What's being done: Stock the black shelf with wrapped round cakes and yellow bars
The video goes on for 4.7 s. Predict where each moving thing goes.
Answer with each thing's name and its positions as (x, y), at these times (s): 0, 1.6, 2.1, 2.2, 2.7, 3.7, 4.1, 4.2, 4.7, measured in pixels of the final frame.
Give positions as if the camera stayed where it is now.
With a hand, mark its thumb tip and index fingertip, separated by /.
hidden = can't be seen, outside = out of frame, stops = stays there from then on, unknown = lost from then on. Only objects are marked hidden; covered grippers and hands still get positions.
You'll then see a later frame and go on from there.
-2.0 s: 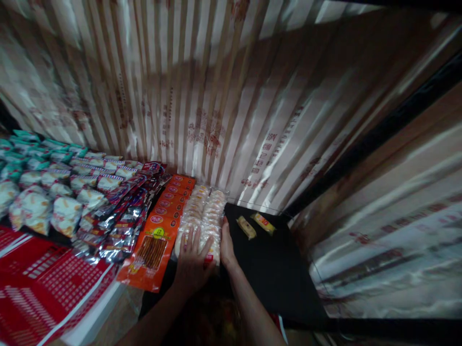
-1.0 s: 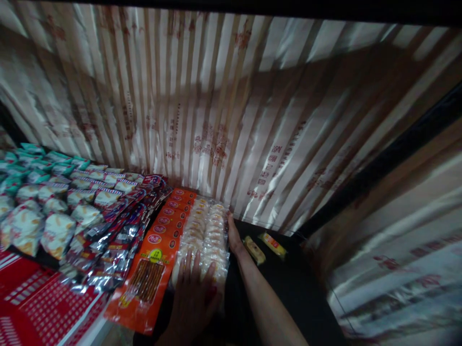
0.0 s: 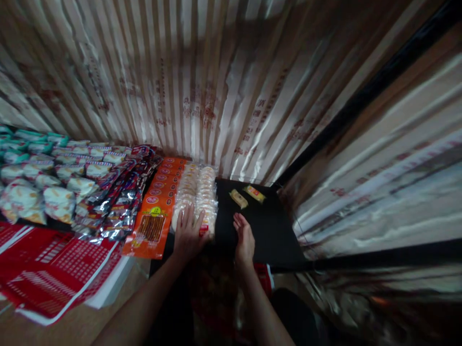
wrapped round white cake with red label: hidden (209, 285) (215, 276) (215, 275) (202, 272) (180, 231) (182, 229) (183, 229) (184, 225)
left hand: (207, 230)/(203, 211) (205, 277)/(207, 283) (205, 275)/(204, 284) (204, 278)/(202, 287) (191, 273)/(195, 271) (180, 242)/(175, 229) (180, 240)/(176, 226) (181, 240)/(177, 225) (181, 235)/(178, 220)
right hand: (246, 225)/(239, 215) (214, 305)/(210, 275) (224, 283)/(220, 270) (224, 282)/(220, 270) (208, 277)/(205, 266) (190, 236)/(190, 227) (200, 239)/(204, 223) stops

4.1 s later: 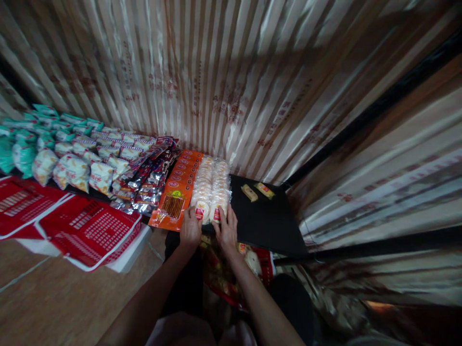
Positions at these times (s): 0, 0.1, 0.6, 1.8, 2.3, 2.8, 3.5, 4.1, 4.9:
wrapped round white cake with red label: hidden hidden hidden (249, 275) (240, 283) (227, 261) (221, 250) (211, 237) (218, 220)
left hand: (200, 219)/(196, 207) (200, 219)/(197, 207) (200, 215)/(198, 203) (236, 295)/(240, 295) unknown
right hand: (216, 221)/(220, 208) (216, 221)/(221, 208) (216, 219)/(221, 207) (256, 280)/(250, 277) (243, 264)/(240, 267) (226, 249)/(227, 251) (233, 242)/(231, 239) (225, 246)/(227, 234) (225, 218)/(224, 211)

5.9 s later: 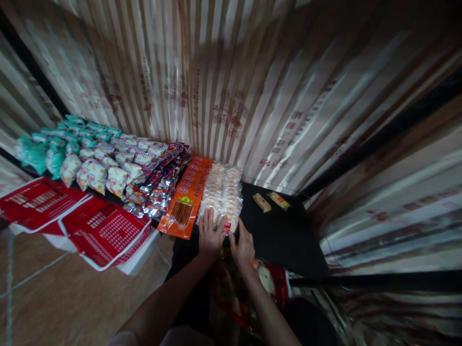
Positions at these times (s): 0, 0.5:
left hand: (226, 232)/(224, 216) (210, 226)/(209, 211)

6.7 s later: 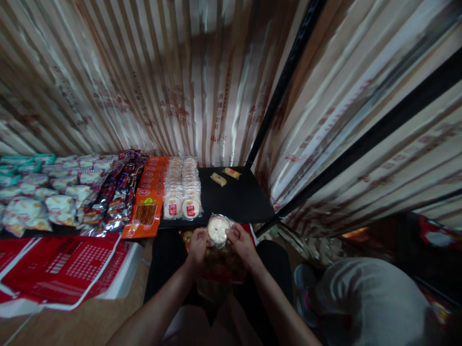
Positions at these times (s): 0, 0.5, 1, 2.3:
wrapped round white cake with red label: (219, 230) (211, 231) (192, 228) (170, 213)
left hand: (210, 230)/(208, 233) (195, 235)/(200, 228) (187, 232)/(188, 232) (174, 219)/(166, 209)

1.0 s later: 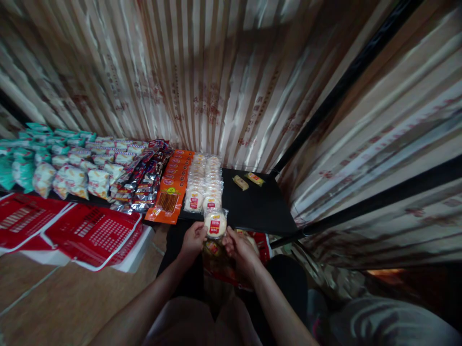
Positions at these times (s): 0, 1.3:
wrapped round white cake with red label: (215, 224) (193, 205)
left hand: (210, 227)/(210, 227) (196, 212)/(189, 200)

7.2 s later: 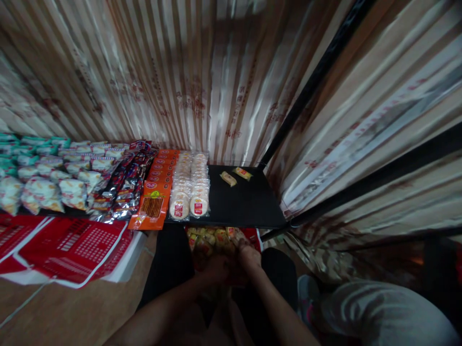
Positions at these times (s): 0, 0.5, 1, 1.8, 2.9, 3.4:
wrapped round white cake with red label: hidden hidden (224, 246) (201, 218) (200, 212) (201, 210)
left hand: (226, 268)/(231, 267) (228, 265)/(231, 265) (220, 246)/(222, 246) (195, 226)/(189, 211) (193, 217)/(183, 204) (193, 216)/(183, 203)
right hand: (245, 250)/(241, 244) (245, 253)/(237, 248) (228, 247)/(225, 240) (205, 218)/(208, 217) (205, 209)/(210, 201) (203, 212)/(210, 200)

